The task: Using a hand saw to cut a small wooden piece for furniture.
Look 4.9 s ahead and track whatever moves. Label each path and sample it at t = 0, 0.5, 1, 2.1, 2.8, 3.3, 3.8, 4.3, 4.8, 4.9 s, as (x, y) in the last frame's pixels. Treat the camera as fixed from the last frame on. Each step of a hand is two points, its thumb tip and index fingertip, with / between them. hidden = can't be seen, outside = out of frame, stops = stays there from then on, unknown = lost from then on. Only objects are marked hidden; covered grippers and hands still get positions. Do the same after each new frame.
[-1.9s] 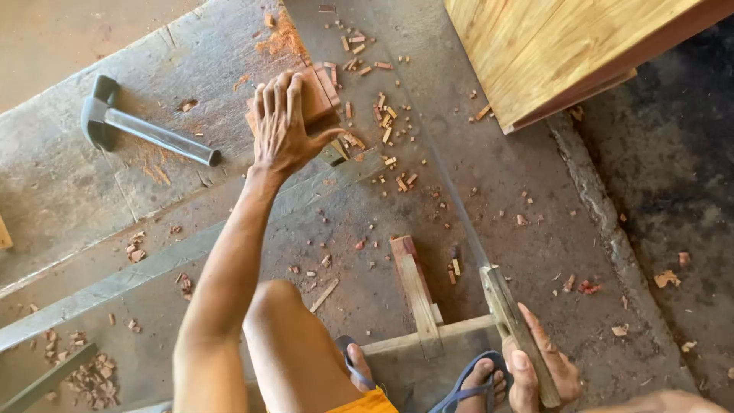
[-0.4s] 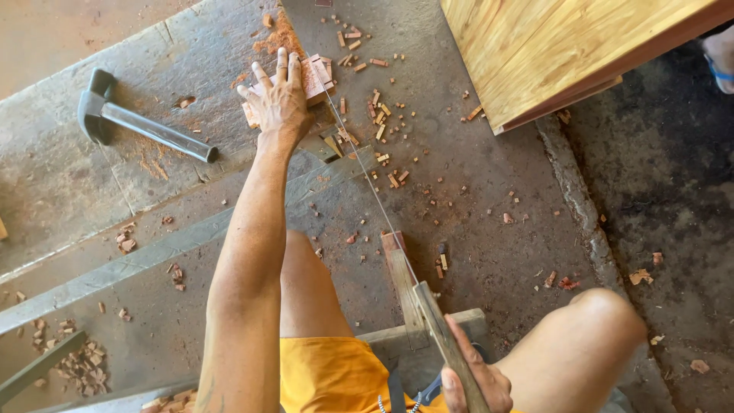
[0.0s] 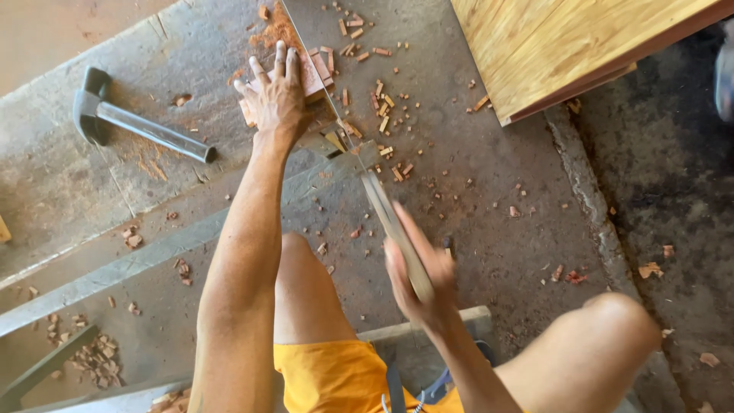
hand saw with wooden handle: (353, 149) (406, 252) (388, 215) (338, 115) (360, 156) (324, 72) (347, 120) (384, 201) (401, 241) (386, 207)
left hand: (308, 106)/(290, 48) (292, 104)/(296, 50) (299, 106)/(293, 49) (290, 106)/(292, 54) (288, 107)/(299, 59) (298, 103)/(292, 49) stops
right hand: (394, 246)/(401, 207) (452, 353)/(460, 317) (436, 362)/(441, 317) (376, 210)/(384, 172) (398, 250)/(398, 217) (354, 149)/(366, 117) (379, 203)/(385, 172) (433, 302)/(438, 269) (442, 340)/(445, 326) (420, 296)/(428, 262)

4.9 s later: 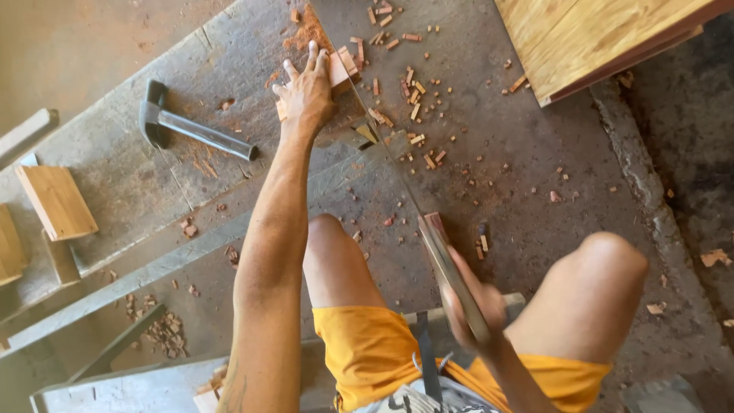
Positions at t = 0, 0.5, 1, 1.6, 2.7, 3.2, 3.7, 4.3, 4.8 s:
hand saw with wooden handle: (413, 201) (434, 233) (404, 180) (405, 177) (397, 158) (397, 161) (375, 111) (373, 98) (378, 105)
small reddish wooden piece: (317, 84) (317, 85) (317, 84) (312, 85) (320, 88) (323, 81) (332, 87) (331, 84) (330, 81)
left hand: (324, 104)/(322, 49) (322, 106)/(324, 55) (325, 109)/(323, 54) (322, 103)/(322, 52) (329, 101)/(327, 54) (354, 103)/(320, 46) stops
right hand: (450, 292)/(458, 256) (482, 332)/(493, 300) (453, 296)/(463, 266) (447, 283)/(455, 254) (435, 244)/(443, 207) (433, 246)/(441, 210) (415, 199)/(418, 165) (410, 178)/(418, 144) (417, 192)/(422, 161)

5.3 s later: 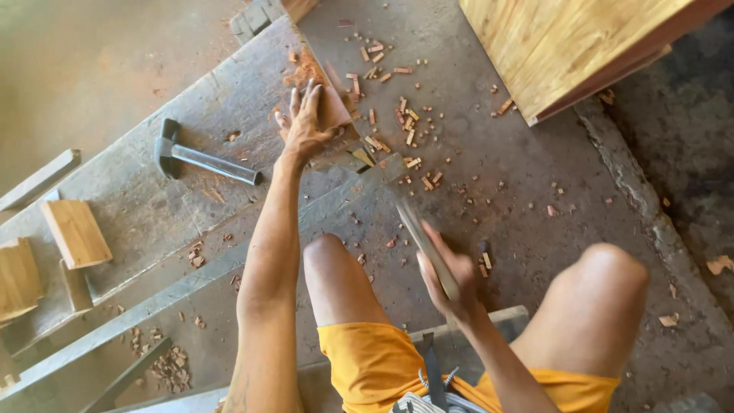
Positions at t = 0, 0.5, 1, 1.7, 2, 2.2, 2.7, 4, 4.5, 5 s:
hand saw with wooden handle: (385, 178) (448, 240) (454, 261) (389, 163) (392, 130) (445, 107) (474, 234) (519, 161) (484, 92) (465, 111)
small reddish wooden piece: (317, 115) (322, 111) (324, 113) (322, 111) (320, 110) (321, 114) (357, 146) (445, 146) (430, 112) (415, 145)
left hand: (345, 134)/(319, 85) (343, 131)/(319, 84) (341, 133)/(321, 83) (341, 133)/(324, 87) (347, 125)/(322, 79) (346, 128)/(318, 80) (370, 156)/(361, 98) (397, 139)/(404, 134) (391, 114)/(390, 110) (403, 185)/(396, 115)
right hand: (425, 259)/(428, 225) (503, 353)/(505, 320) (513, 368)/(514, 337) (443, 243)/(443, 200) (436, 220)/(440, 168) (480, 213)/(471, 211) (459, 223)/(461, 233) (479, 154)/(500, 148) (456, 101)/(472, 104) (434, 132)/(443, 130)

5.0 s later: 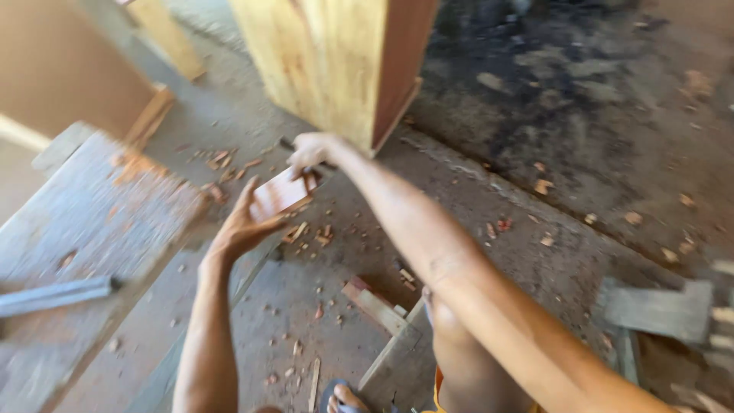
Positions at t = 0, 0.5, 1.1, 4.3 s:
hand saw with wooden handle: (305, 154) (311, 187) (329, 183) (469, 150)
small reddish wooden piece: (282, 194) (212, 187) (99, 227) hidden
small reddish wooden piece: outside outside outside (36, 326)
left hand: (287, 227)/(255, 180) (235, 200)/(224, 198) (166, 252)/(109, 212) (30, 371)/(7, 365)
right hand: (291, 179)/(298, 175) (291, 159)/(302, 167) (321, 174)/(332, 174) (478, 135)/(493, 128)

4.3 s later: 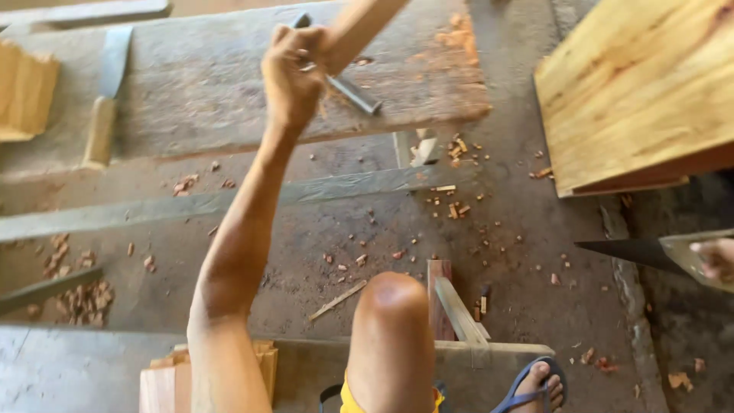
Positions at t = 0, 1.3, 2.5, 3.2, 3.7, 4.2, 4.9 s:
hand saw with wooden handle: (656, 254) (628, 251) (550, 155) (537, 159) (533, 172) (533, 229) (534, 256)
small reddish wooden piece: (353, 29) (498, 110) (471, 127) (480, 121) (479, 121) (478, 122) (477, 128)
left hand: (328, 53)/(325, 34) (489, 89)/(476, 70) (478, 106)/(467, 107) (483, 106)/(473, 108) (481, 107)/(471, 111) stops
right hand: (681, 253)/(706, 262) (648, 242)/(655, 260) (559, 215)/(567, 192) (546, 220)/(556, 196) (549, 239)/(558, 213) (564, 306)/(568, 276) (573, 336)/(572, 308)

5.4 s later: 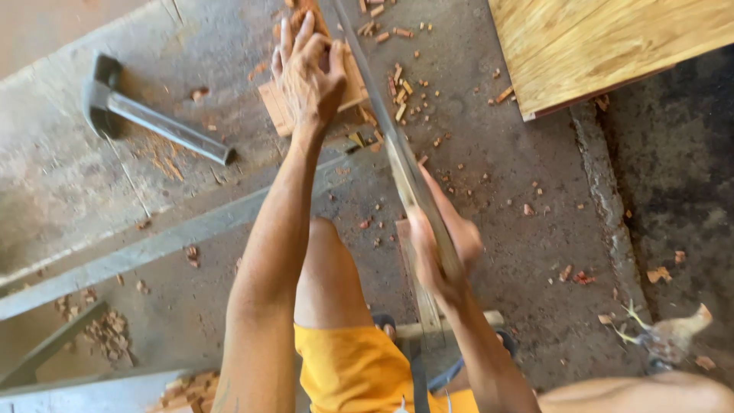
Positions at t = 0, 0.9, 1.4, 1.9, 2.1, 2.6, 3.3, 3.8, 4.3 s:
hand saw with wooden handle: (388, 126) (416, 223) (384, 128) (400, 181) (377, 121) (392, 160) (380, 128) (403, 194) (430, 263)
left hand: (336, 53)/(332, 59) (318, 43)/(313, 56) stops
right hand: (419, 224)/(430, 181) (448, 315)/(459, 276) (412, 225)/(423, 188) (431, 267)/(439, 233) (408, 211)/(417, 175) (421, 248)/(429, 215) (413, 234)/(420, 195) (434, 286)/(441, 254) (462, 352)/(470, 318)

